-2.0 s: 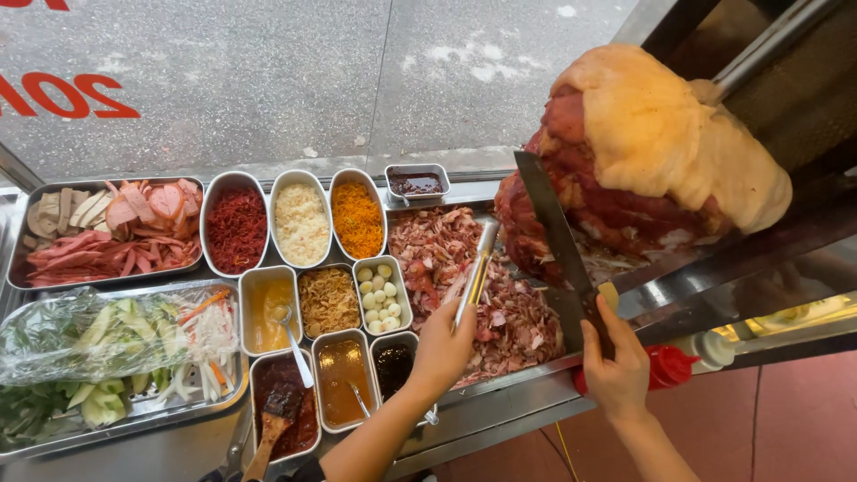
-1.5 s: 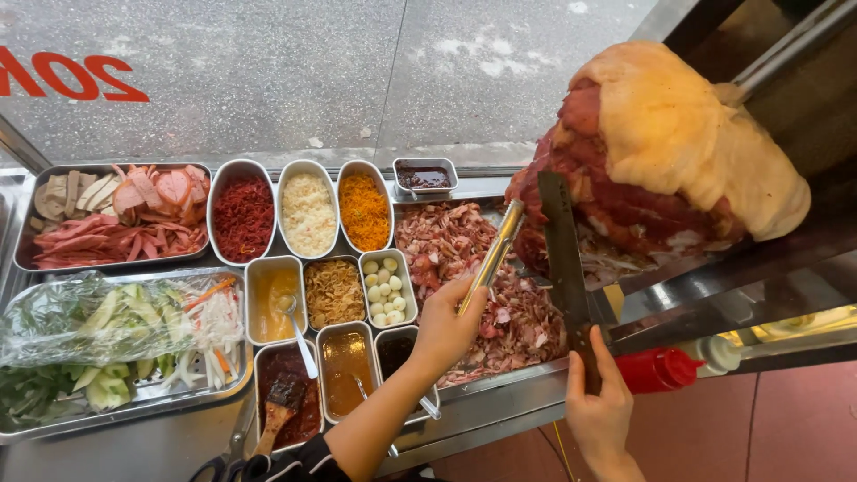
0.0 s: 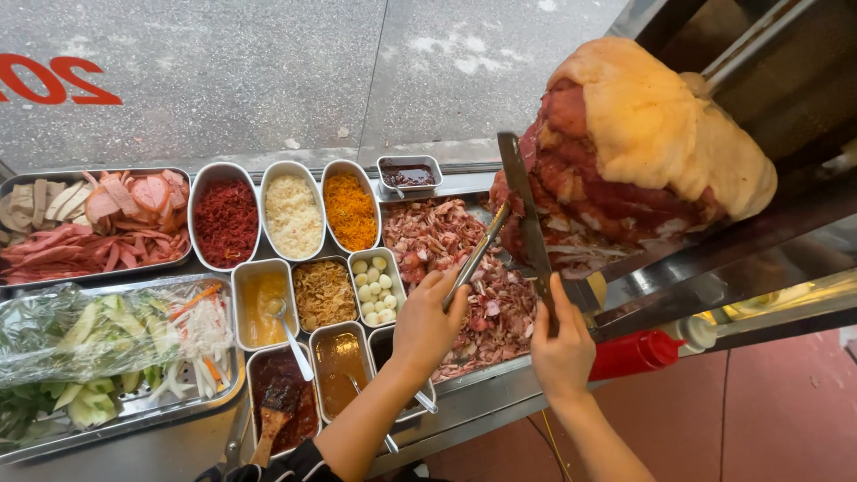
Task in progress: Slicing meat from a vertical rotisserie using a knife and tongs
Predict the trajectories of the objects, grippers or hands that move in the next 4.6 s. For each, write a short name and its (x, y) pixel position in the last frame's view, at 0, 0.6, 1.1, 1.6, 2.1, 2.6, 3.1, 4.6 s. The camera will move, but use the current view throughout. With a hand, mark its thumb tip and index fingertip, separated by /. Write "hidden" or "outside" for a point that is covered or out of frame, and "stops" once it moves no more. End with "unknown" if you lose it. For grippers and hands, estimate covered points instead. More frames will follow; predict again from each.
long dark carving knife: (530, 230) (552, 245) (554, 224) (544, 209) (551, 269) (548, 241) (547, 263) (550, 243)
metal tongs: (477, 256) (453, 276) (469, 310) (486, 276) (464, 288) (486, 268) (458, 284) (457, 289)
left hand: (465, 288)/(461, 268) (447, 305)/(439, 300) (466, 327)/(479, 334) (491, 320)/(471, 296) (456, 324)/(452, 302) (480, 305)/(472, 281) (447, 319)/(442, 298) (450, 328)/(445, 304)
right hand: (539, 306)/(552, 278) (558, 333)/(579, 306) (579, 303)/(593, 279) (571, 284)/(583, 257) (582, 337)/(588, 307) (573, 314)/(584, 287) (577, 332)/(583, 305) (584, 315)/(588, 287)

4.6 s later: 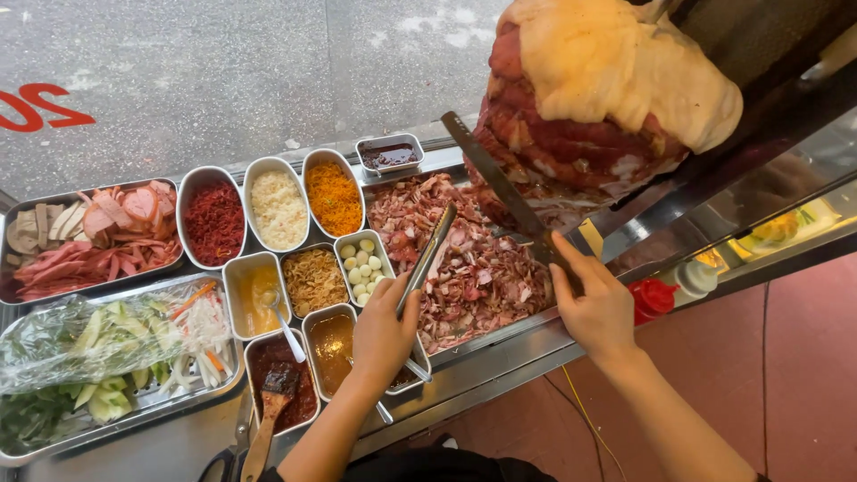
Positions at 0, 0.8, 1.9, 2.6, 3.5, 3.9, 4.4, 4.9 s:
long dark carving knife: (512, 201) (503, 160) (523, 163) (504, 196) (524, 211) (538, 242) (518, 262) (544, 255)
metal tongs: (427, 258) (445, 222) (444, 223) (435, 223) (462, 253) (455, 257) (430, 260) (425, 202)
left hand: (422, 296)/(418, 275) (435, 260)/(433, 247) (432, 257)/(434, 242) (416, 261)/(419, 241) (454, 288)/(453, 278) (444, 287)/(447, 274) (420, 294)/(420, 283) (416, 243)/(404, 230)
right hand: (555, 268)/(553, 240) (552, 234)/(552, 203) (575, 244)/(582, 204) (566, 251)/(550, 221) (570, 273)/(570, 246) (580, 294)/(575, 275) (549, 311)/(545, 288) (554, 339)/(577, 314)

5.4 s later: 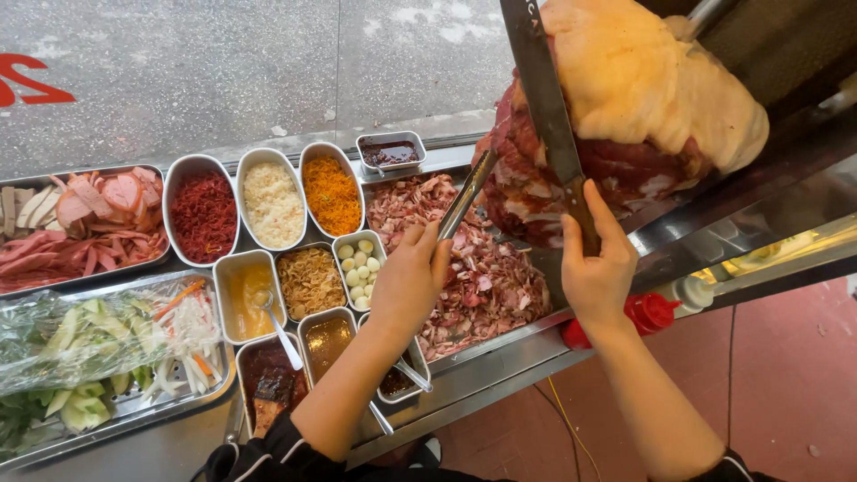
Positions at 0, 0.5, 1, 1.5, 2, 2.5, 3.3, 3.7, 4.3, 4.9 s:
long dark carving knife: (552, 120) (546, 132) (534, 142) (532, 154) (523, 174) (497, 246) (553, 283) (593, 212) (603, 156) (587, 154)
metal tongs: (463, 201) (474, 208) (474, 210) (470, 220) (469, 213) (450, 217) (469, 199) (504, 248) stops
left hand: (450, 246)/(441, 223) (459, 257)/(449, 233) (460, 258)/(448, 237) (457, 258)/(448, 240) (453, 259)/(444, 238) (435, 259)/(426, 248) (450, 240)/(447, 218) (487, 292)/(478, 272) stops
right hand: (567, 221)/(588, 189) (563, 233)/(584, 203) (551, 244)/(571, 210) (545, 253)/(567, 220) (526, 267)/(547, 236) (510, 309)/(523, 278) (559, 364)/(582, 341) (603, 302)/(628, 282) (621, 258)/(645, 233) (602, 251)/(623, 226)

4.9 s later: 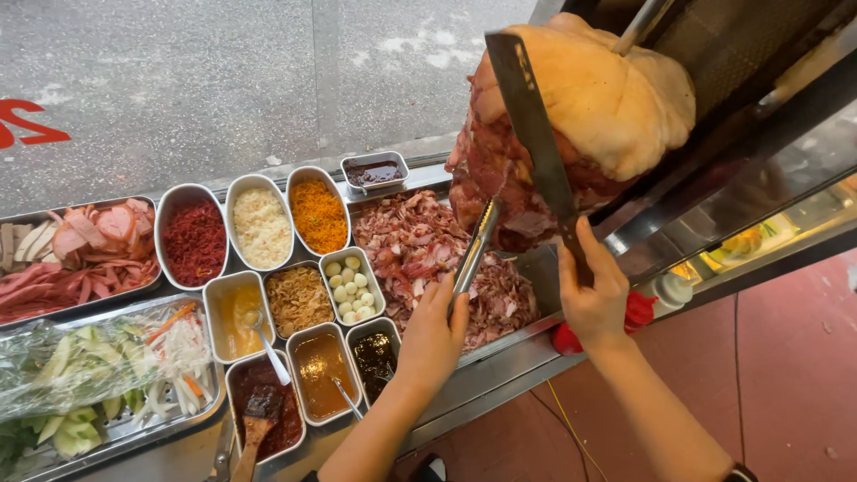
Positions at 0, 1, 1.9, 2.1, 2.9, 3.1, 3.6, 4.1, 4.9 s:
long dark carving knife: (542, 157) (520, 212) (513, 214) (527, 258) (496, 222) (508, 268) (481, 208) (484, 219) (489, 240)
metal tongs: (475, 250) (468, 256) (481, 288) (451, 281) (454, 267) (449, 270) (425, 246) (434, 252) (437, 249)
left hand: (465, 296)/(454, 273) (459, 298)/(448, 272) (464, 322)/(463, 300) (442, 319)/(445, 303) (444, 308)/(436, 285) (438, 311)/(428, 291) (424, 283)/(411, 269) (434, 282)/(425, 268) (431, 281)/(425, 261)
right hand: (566, 248)/(581, 222) (550, 287)/(558, 259) (541, 297)/(552, 270) (553, 328)/(562, 305) (519, 301)/(525, 278) (526, 336)/(531, 315) (508, 282)/(513, 257) (503, 295)/(511, 271) (509, 316)/(522, 290)

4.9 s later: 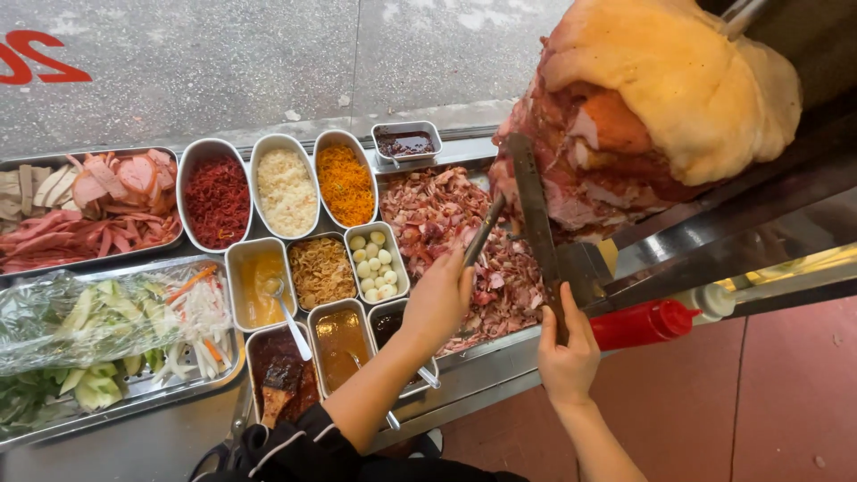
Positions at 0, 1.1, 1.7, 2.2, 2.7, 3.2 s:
long dark carving knife: (537, 230) (639, 157) (616, 177) (611, 184) (606, 200) (602, 208)
metal tongs: (482, 234) (515, 225) (516, 218) stops
left hand: (473, 268)/(467, 245) (506, 272)/(493, 247) (506, 267)/(489, 248) stops
right hand: (549, 312)/(567, 287) (657, 259)/(685, 235) (639, 268)/(658, 244) (645, 274)/(658, 248) (635, 284)/(646, 257) (635, 292)/(645, 261)

